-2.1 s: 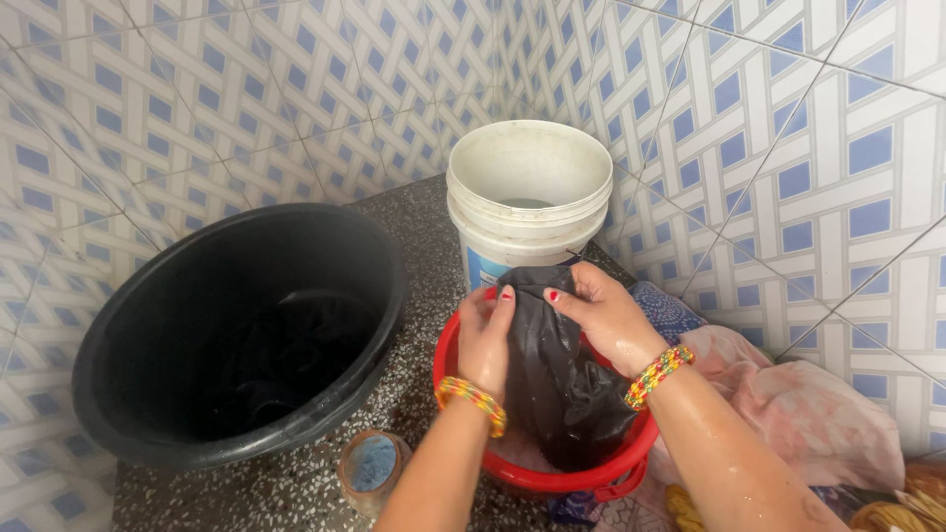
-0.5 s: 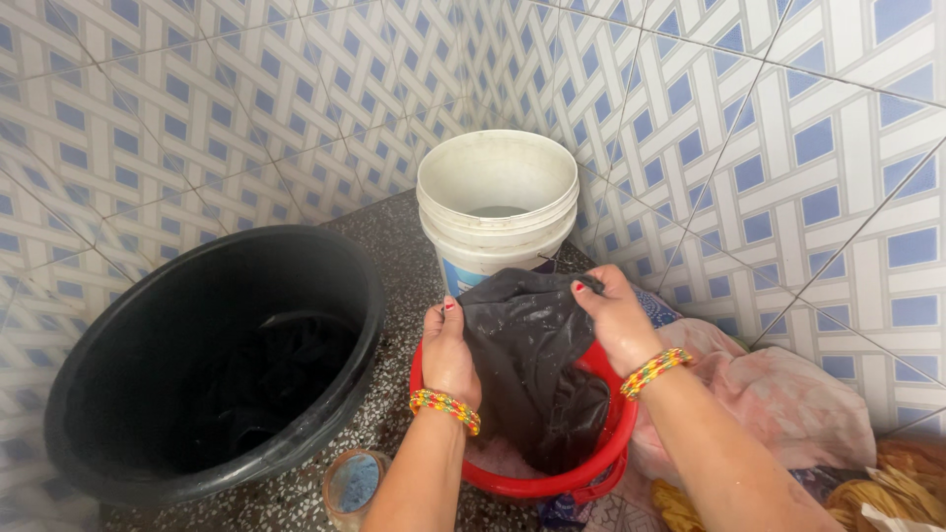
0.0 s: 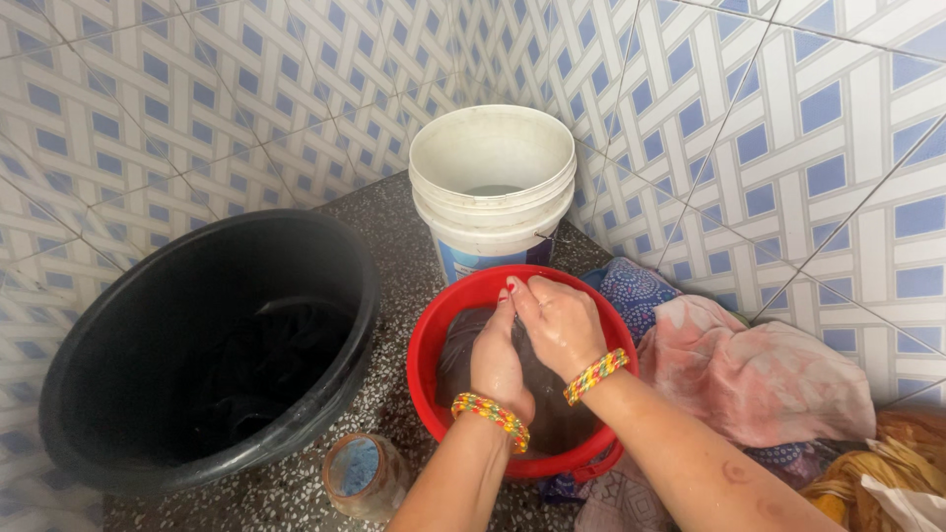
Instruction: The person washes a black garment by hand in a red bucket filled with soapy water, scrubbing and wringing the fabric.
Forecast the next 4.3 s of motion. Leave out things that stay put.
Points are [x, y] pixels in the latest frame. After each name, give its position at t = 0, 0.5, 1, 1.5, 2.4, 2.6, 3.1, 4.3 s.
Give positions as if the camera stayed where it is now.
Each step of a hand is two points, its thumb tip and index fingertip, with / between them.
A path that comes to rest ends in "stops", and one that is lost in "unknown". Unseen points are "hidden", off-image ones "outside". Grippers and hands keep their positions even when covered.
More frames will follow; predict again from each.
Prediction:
black garment: [538, 381] [533, 381] [535, 383] [532, 384] [551, 364] [529, 380] [514, 409] [518, 376]
left hand: [499, 302]/[527, 302] [494, 306]/[514, 305] [504, 304]/[526, 303] [500, 300]/[522, 302] [460, 286]/[467, 311] [495, 293]/[517, 303] [476, 288]/[493, 299] [485, 294]/[507, 303]
right hand: [500, 288]/[525, 312] [493, 287]/[513, 311] [501, 282]/[515, 306] [493, 284]/[510, 309] [429, 365]/[464, 385] [496, 275]/[509, 301] [466, 297]/[485, 321] [490, 278]/[503, 302]

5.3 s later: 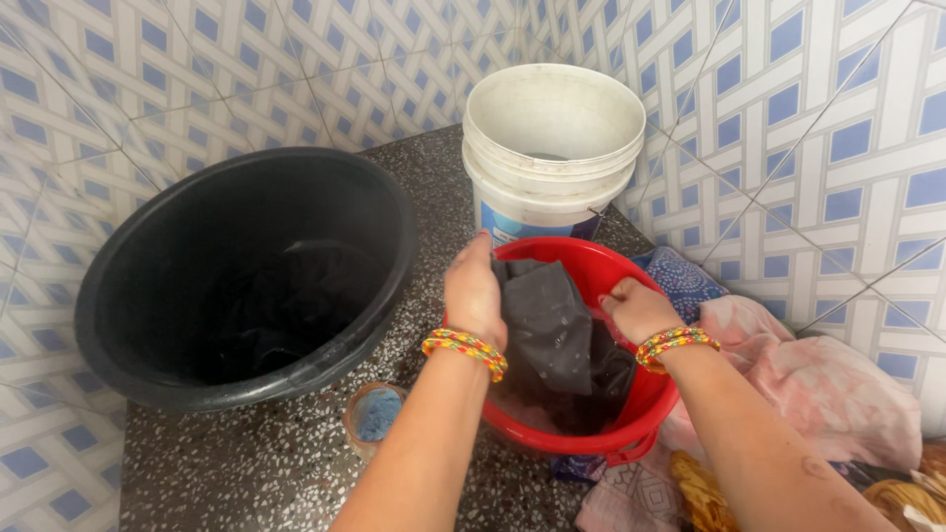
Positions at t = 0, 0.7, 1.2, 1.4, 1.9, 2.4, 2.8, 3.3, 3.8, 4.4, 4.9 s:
black garment: [550, 337] [557, 348] [590, 346] [589, 329] [574, 325] [562, 340] [572, 351] [563, 368] [543, 377] [532, 358] [529, 343]
left hand: [480, 233]/[499, 230] [469, 231]/[464, 240] [627, 350]/[603, 321] [574, 291]/[573, 309] [520, 266]/[543, 282] [523, 262]/[527, 254] [542, 274]/[567, 283] [546, 265]/[566, 276] [517, 250]/[532, 278] [499, 241]/[538, 279] [478, 283]/[461, 264]
right hand: [601, 293]/[610, 304] [614, 289]/[607, 285] [648, 223]/[639, 203] [632, 238]/[621, 196] [656, 206]/[675, 205] [602, 231]/[603, 214] [546, 256]/[567, 279] [547, 257]/[558, 287] [524, 266]/[535, 292] [511, 366]/[520, 272] [529, 409]/[522, 341]

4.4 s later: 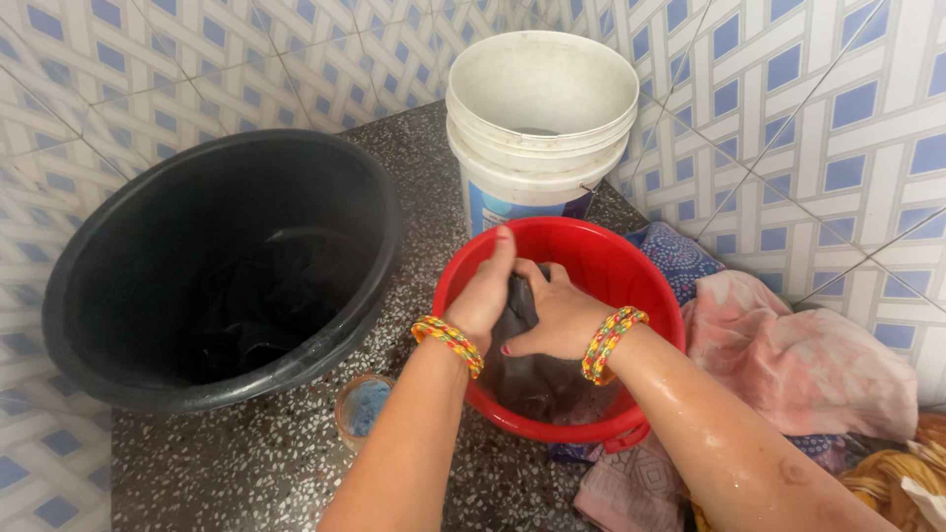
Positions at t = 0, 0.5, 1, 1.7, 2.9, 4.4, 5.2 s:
black garment: [525, 347] [522, 331] [533, 354] [539, 366] [530, 349] [562, 352] [599, 360]
left hand: [487, 228]/[528, 266] [467, 272]/[449, 253] [459, 295]/[452, 283] [466, 288]/[453, 281] [452, 291]/[449, 279] [532, 275]/[515, 278] [573, 310]/[578, 304]
right hand: [504, 357]/[509, 259] [524, 399]/[514, 329] [545, 386]/[523, 340] [535, 363]/[524, 327] [538, 378]/[489, 334] [550, 336]/[544, 301] [629, 303]/[598, 266]

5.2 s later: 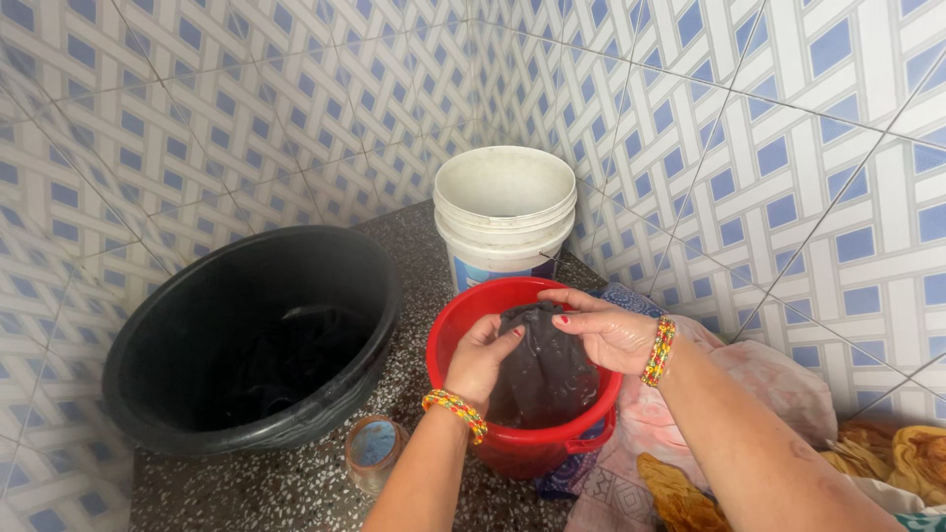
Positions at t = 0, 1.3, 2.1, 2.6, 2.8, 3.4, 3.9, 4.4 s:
black garment: [544, 366] [524, 394] [544, 379] [534, 366] [529, 352] [524, 345] [530, 331] [527, 389]
left hand: [522, 329]/[527, 326] [499, 316]/[521, 323] [547, 336]/[558, 336] [516, 320]/[516, 313] [506, 311]/[501, 311] [452, 317]/[472, 323] [478, 302]/[498, 310] [509, 313]/[527, 317]
right hand: [558, 318]/[539, 297] [496, 306]/[512, 330] [540, 267]/[542, 289] [516, 311]/[527, 318] [551, 292]/[555, 299] [454, 365]/[466, 353] [477, 316]/[494, 338] [505, 294]/[520, 316]

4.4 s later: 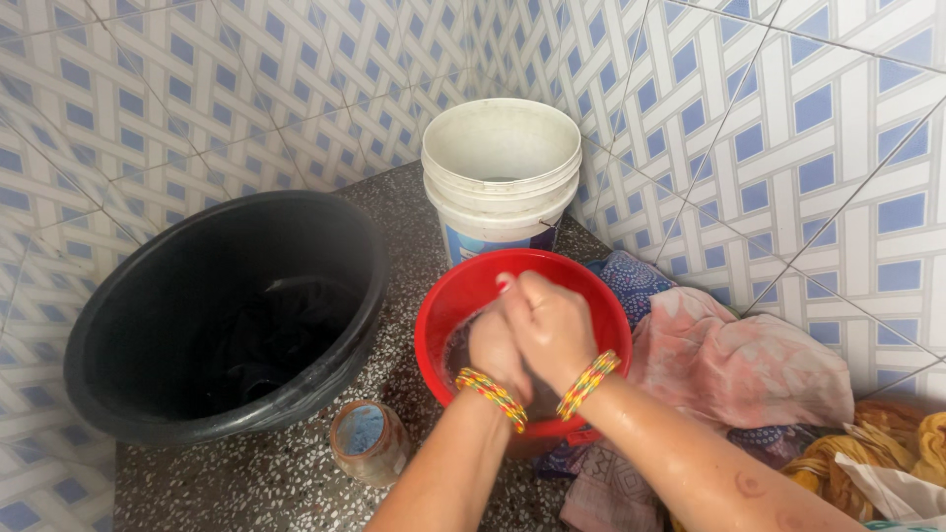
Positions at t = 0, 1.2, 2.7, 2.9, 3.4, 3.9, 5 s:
black garment: [532, 381] [526, 325] [518, 374] [522, 367] [546, 325] [525, 329] [526, 393]
left hand: [510, 296]/[531, 299] [487, 288]/[503, 293] [501, 310]/[496, 324] [506, 335]/[494, 321] [525, 288]/[489, 233] [512, 276]/[518, 259] [472, 289]/[486, 278]
right hand: [506, 279]/[523, 302] [465, 326]/[476, 340] [510, 349]/[516, 337] [509, 320]/[514, 316] [545, 261]/[539, 250] [551, 308]/[534, 284] [470, 315]/[486, 326]

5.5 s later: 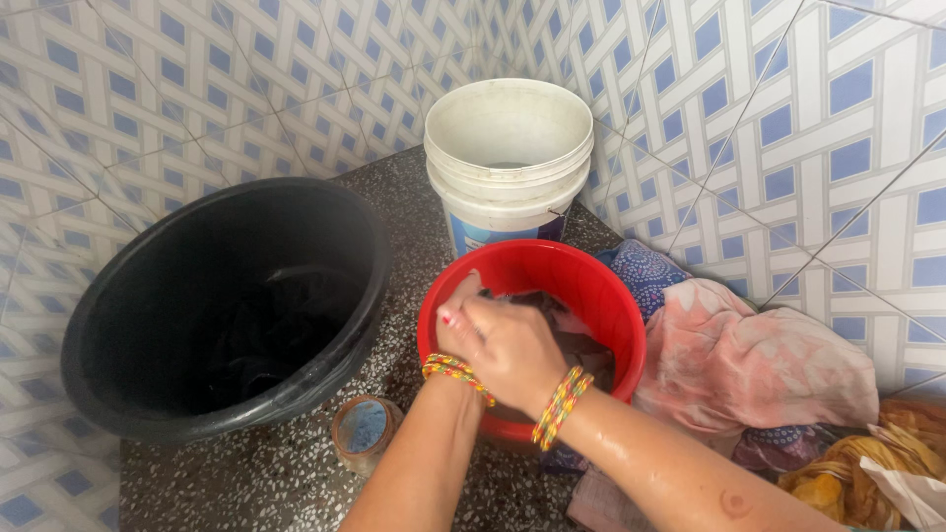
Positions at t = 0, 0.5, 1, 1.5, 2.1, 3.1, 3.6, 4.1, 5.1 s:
black garment: [562, 337] [557, 335] [565, 337] [570, 348] [545, 350] [518, 361] [525, 364] [511, 356] [524, 382]
left hand: [474, 277]/[498, 281] [461, 257]/[475, 282] [471, 258]/[498, 291] [479, 261]/[507, 285] [524, 257]/[533, 289] [438, 314]/[431, 298] [442, 310]/[431, 299] [439, 307]/[429, 300] [461, 288]/[448, 287]
right hand: [448, 319]/[473, 333] [444, 324]/[465, 337] [457, 311]/[475, 326] [485, 289]/[506, 314] [543, 257]/[555, 273] [534, 390]/[494, 366] [524, 380]/[513, 373] [528, 378]/[511, 356] [539, 390]/[507, 366]

